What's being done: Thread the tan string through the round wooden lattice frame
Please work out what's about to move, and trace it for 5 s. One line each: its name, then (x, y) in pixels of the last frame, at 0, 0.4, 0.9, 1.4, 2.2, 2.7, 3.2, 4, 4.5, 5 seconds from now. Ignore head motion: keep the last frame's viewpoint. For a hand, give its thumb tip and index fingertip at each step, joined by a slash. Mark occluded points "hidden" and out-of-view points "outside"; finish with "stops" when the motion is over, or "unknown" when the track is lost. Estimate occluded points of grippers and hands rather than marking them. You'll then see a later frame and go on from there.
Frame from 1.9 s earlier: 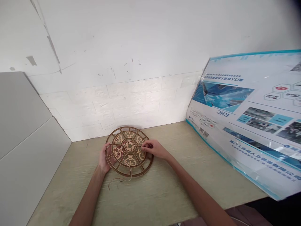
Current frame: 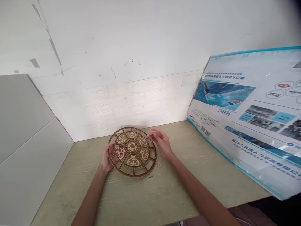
round wooden lattice frame: (132, 150) (133, 150) (135, 151) (139, 153) (140, 155) (141, 156) (140, 154) (141, 155) (141, 156) (138, 149)
tan string: (157, 164) (157, 166) (158, 172) (162, 175) (165, 178) (165, 179) (164, 177) (165, 178) (165, 178) (161, 170)
left hand: (115, 144)/(121, 140) (115, 144)/(120, 142) (119, 148)/(123, 145) (124, 153)/(128, 150) (126, 155)/(129, 147) (126, 154)/(129, 147) (126, 153)/(128, 145) (126, 154)/(127, 145) (126, 155)/(130, 146) (124, 151)/(125, 142)
right hand: (153, 133)/(152, 131) (154, 133)/(153, 132) (142, 142)/(141, 144) (144, 141)/(143, 144) (145, 142)/(144, 144) (144, 143)/(143, 146) (144, 141)/(144, 144) (145, 142)/(144, 145) (144, 143)/(144, 147) (150, 135)/(150, 132)

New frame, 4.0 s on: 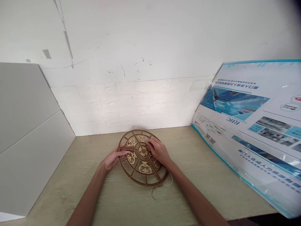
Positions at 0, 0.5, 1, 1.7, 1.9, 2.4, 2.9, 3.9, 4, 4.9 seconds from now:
round wooden lattice frame: (143, 155) (143, 156) (140, 149) (140, 154) (139, 156) stops
tan string: (166, 181) (166, 181) (163, 172) (166, 160) (166, 163) (165, 167) (165, 167) (165, 167) (165, 167) (167, 172)
left hand: (128, 152)/(130, 144) (129, 154)/(132, 145) (126, 150)/(127, 141) (121, 143)/(126, 142) (125, 146)/(127, 144) (127, 147)/(129, 143) stops
right hand: (148, 143)/(147, 146) (147, 144)/(146, 148) (153, 136)/(153, 133) (153, 138)/(153, 134) (153, 137)/(152, 134) (149, 140)/(148, 142) (147, 142)/(146, 144) (147, 142)/(147, 146) (147, 142)/(146, 145) (145, 143)/(145, 145)

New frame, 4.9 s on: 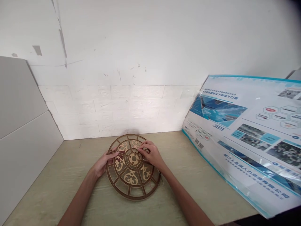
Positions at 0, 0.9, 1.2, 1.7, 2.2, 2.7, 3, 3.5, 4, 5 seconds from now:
round wooden lattice frame: (134, 163) (134, 165) (134, 165) (134, 166) (133, 161) (131, 153) (131, 158) (132, 160) stops
tan string: (160, 178) (162, 178) (163, 176) (163, 177) (161, 172) (150, 152) (148, 150) (146, 150) (144, 149) (143, 149)
left hand: (120, 154)/(123, 149) (120, 154)/(123, 149) (120, 154)/(122, 149) (120, 155)/(123, 149) (120, 153)/(122, 149) (117, 151)/(118, 145) (113, 146)/(119, 147) (116, 151)/(120, 148) stops
right hand: (138, 148)/(138, 151) (138, 152)/(140, 154) (139, 153)/(139, 155) (140, 153)/(139, 157) (142, 146)/(140, 147) (150, 140)/(149, 139) (150, 139)/(148, 138) (148, 141)/(147, 137) (145, 144)/(144, 145) (144, 143)/(143, 146)

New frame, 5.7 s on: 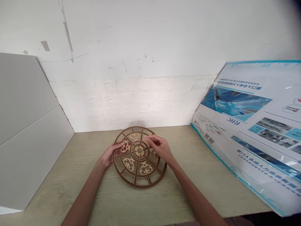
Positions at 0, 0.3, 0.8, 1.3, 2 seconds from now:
tan string: (147, 143) (149, 141) (152, 145) (153, 145) (162, 142)
right hand: (147, 140)/(145, 140) (152, 136)/(149, 133) (157, 141)/(152, 137) (161, 139)/(160, 143) (145, 142)/(147, 147)

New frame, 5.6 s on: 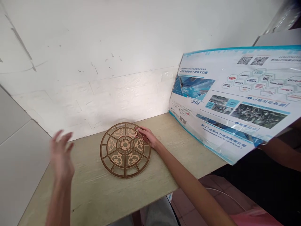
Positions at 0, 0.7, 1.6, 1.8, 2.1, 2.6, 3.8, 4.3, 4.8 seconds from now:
round wooden lattice frame: (125, 148) (124, 157) (124, 154) (123, 154) (123, 153) (123, 154) (123, 153) (121, 149) (121, 149)
tan string: (136, 134) (133, 137) (144, 137) (144, 137) (145, 137) (146, 138) (147, 138) (147, 144) (149, 149)
right hand: (138, 130)/(136, 129) (134, 132)/(134, 129) (129, 139)/(129, 141) (129, 139)/(129, 141) (128, 140)/(129, 143) (128, 142)/(128, 144) (128, 141)/(129, 143) (134, 134)/(133, 134) (136, 135)/(135, 136)

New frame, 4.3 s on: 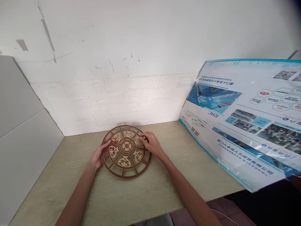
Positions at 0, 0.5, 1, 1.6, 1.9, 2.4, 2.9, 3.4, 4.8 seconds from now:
tan string: (154, 149) (156, 156) (151, 158) (151, 161) (152, 162) stops
right hand: (141, 137)/(140, 137) (144, 139)/(142, 139) (141, 138)/(140, 138) (137, 140)/(137, 142) (134, 145)/(135, 147) (136, 147)/(137, 149) (135, 147)/(135, 149) stops

